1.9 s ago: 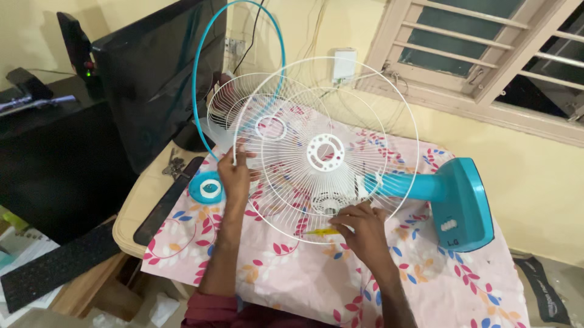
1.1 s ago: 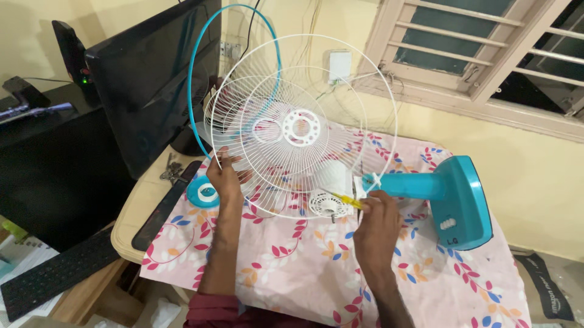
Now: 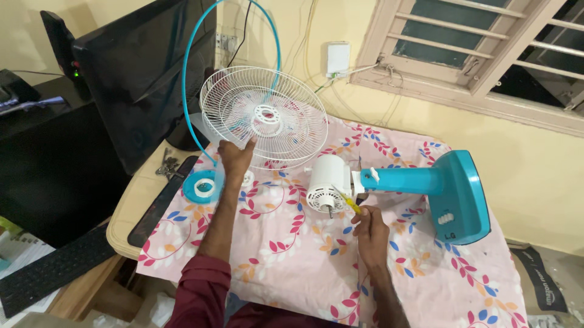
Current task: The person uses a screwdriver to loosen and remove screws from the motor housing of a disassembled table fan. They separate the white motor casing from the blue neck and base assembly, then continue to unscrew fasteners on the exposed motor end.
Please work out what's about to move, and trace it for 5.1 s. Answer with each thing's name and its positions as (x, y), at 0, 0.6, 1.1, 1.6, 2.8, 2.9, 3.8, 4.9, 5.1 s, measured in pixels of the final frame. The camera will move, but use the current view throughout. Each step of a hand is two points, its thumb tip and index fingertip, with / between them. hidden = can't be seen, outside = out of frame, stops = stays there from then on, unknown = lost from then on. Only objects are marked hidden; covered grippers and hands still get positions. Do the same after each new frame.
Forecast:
yellow screwdriver: (350, 202) (346, 205) (341, 210) (348, 210) (388, 178) (386, 179) (380, 181) (364, 156) (368, 150)
blue fan stand with white motor: (409, 180) (409, 180) (409, 180) (410, 181) (398, 173) (397, 175) (389, 173) stops
left hand: (255, 139)/(233, 142) (274, 151)/(242, 139) (313, 178)/(308, 178) (337, 178)/(324, 199) (319, 191)/(314, 178) (320, 189)/(314, 182) (316, 178)/(311, 176) (310, 186)/(311, 186) (309, 185)/(310, 184)
right hand: (366, 211)/(360, 212) (357, 214)/(352, 208) (347, 223)/(350, 216) (351, 220)/(355, 212) (395, 185)/(383, 187) (394, 187)/(381, 189) (383, 193)/(376, 186) (369, 163)/(371, 159) (373, 156)/(374, 153)

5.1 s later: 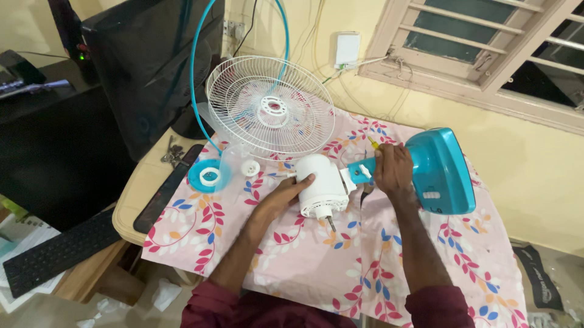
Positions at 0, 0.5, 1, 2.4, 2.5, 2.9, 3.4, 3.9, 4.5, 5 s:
yellow screwdriver: (374, 144) (384, 145) (376, 143) (384, 182) (383, 181) (379, 180) (369, 176) hidden hidden hidden
left hand: (313, 177)/(314, 176) (326, 173)/(290, 175) (353, 185)/(334, 145) (348, 190)/(340, 181) stops
right hand: (379, 150)/(379, 148) (387, 153)/(387, 154) (379, 150)/(379, 151) (372, 180)/(380, 179) (372, 179)/(379, 177) (370, 179)/(377, 176) (359, 172)/(367, 177) (366, 179)/(364, 174) (357, 179)/(367, 176) (363, 182)/(368, 178)

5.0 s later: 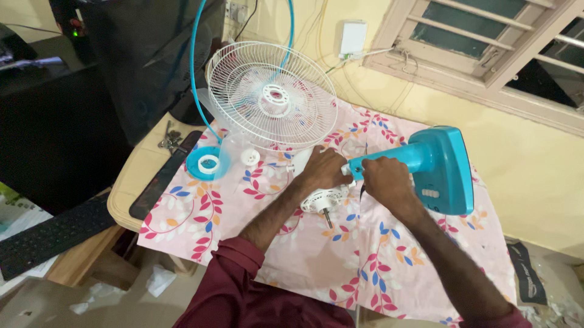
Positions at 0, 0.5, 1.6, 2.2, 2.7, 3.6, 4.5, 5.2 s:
yellow screwdriver: hidden hidden (369, 181) (382, 174) (367, 182) (388, 184) (389, 181) (386, 185)
right hand: (365, 175)/(370, 172) (372, 179)/(376, 175) (369, 181)/(365, 160) (380, 170)/(371, 153) (373, 183)/(356, 170) (370, 170)/(378, 161) (380, 169)/(383, 159) (379, 177)/(375, 164)

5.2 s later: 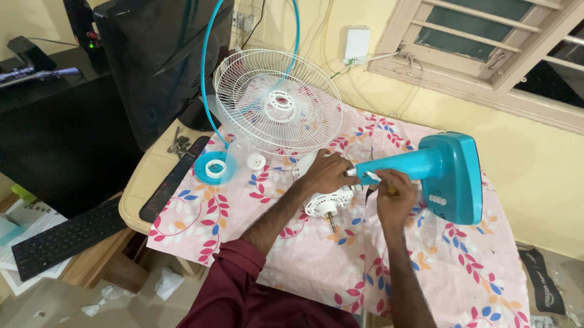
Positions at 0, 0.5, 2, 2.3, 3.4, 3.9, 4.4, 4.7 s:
yellow screwdriver: (391, 189) (380, 189) (380, 193) (385, 202) (382, 196) (393, 192) stops
blue fan stand with white motor: (401, 166) (402, 166) (401, 167) (401, 167) (400, 168) (403, 175) (404, 179) (403, 180)
left hand: (358, 184)/(351, 178) (355, 172)/(349, 176) (355, 176)/(349, 178) (354, 175)/(348, 177) (354, 176)/(349, 176) (353, 175)/(357, 172) (353, 184)/(353, 175) (347, 186)/(355, 174)
right hand: (384, 181)/(379, 168) (376, 180)/(372, 168) (369, 176)/(378, 171) (393, 181)/(381, 181) (375, 183)/(370, 186) (390, 177)/(377, 181) (383, 176)/(385, 179) (382, 174)/(381, 176)

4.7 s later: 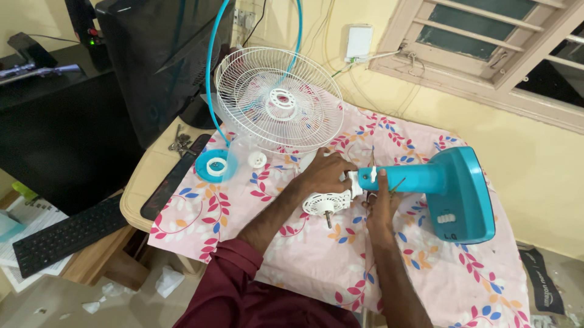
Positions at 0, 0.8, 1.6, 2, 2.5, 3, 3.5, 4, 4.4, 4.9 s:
yellow screwdriver: (394, 189) (397, 188) (379, 199) (380, 193) (382, 194) (377, 184) (378, 184) hidden hidden hidden
blue fan stand with white motor: (404, 179) (403, 169) (400, 163) (401, 164) (401, 163) (399, 160) stops
left hand: (348, 185)/(356, 172) (360, 188)/(353, 173) (362, 185)/(356, 168) (363, 186)/(358, 170) (362, 184)/(357, 171) (361, 178)/(355, 168) stops
right hand: (383, 173)/(382, 175) (387, 174)/(382, 176) (374, 197)/(380, 190) (377, 187)/(378, 185) (377, 182)/(377, 192) (368, 176)/(378, 181) (370, 176)/(376, 178) (369, 171)/(376, 178) (367, 172)/(373, 175) (371, 181)/(370, 169)

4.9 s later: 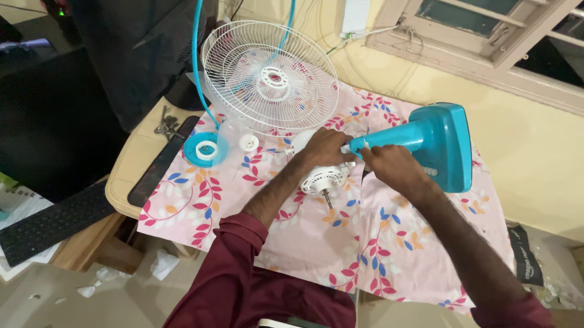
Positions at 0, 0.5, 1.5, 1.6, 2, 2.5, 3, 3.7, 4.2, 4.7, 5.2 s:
right hand: (366, 164)/(366, 151) (367, 154)/(375, 150) (369, 166)/(362, 157) (368, 158)/(361, 149) (372, 162)/(375, 153) (367, 149)/(377, 144) (375, 165)/(380, 155) (377, 164)/(388, 155) (370, 160)/(380, 153) (369, 159)/(385, 145) (373, 158)/(381, 147)

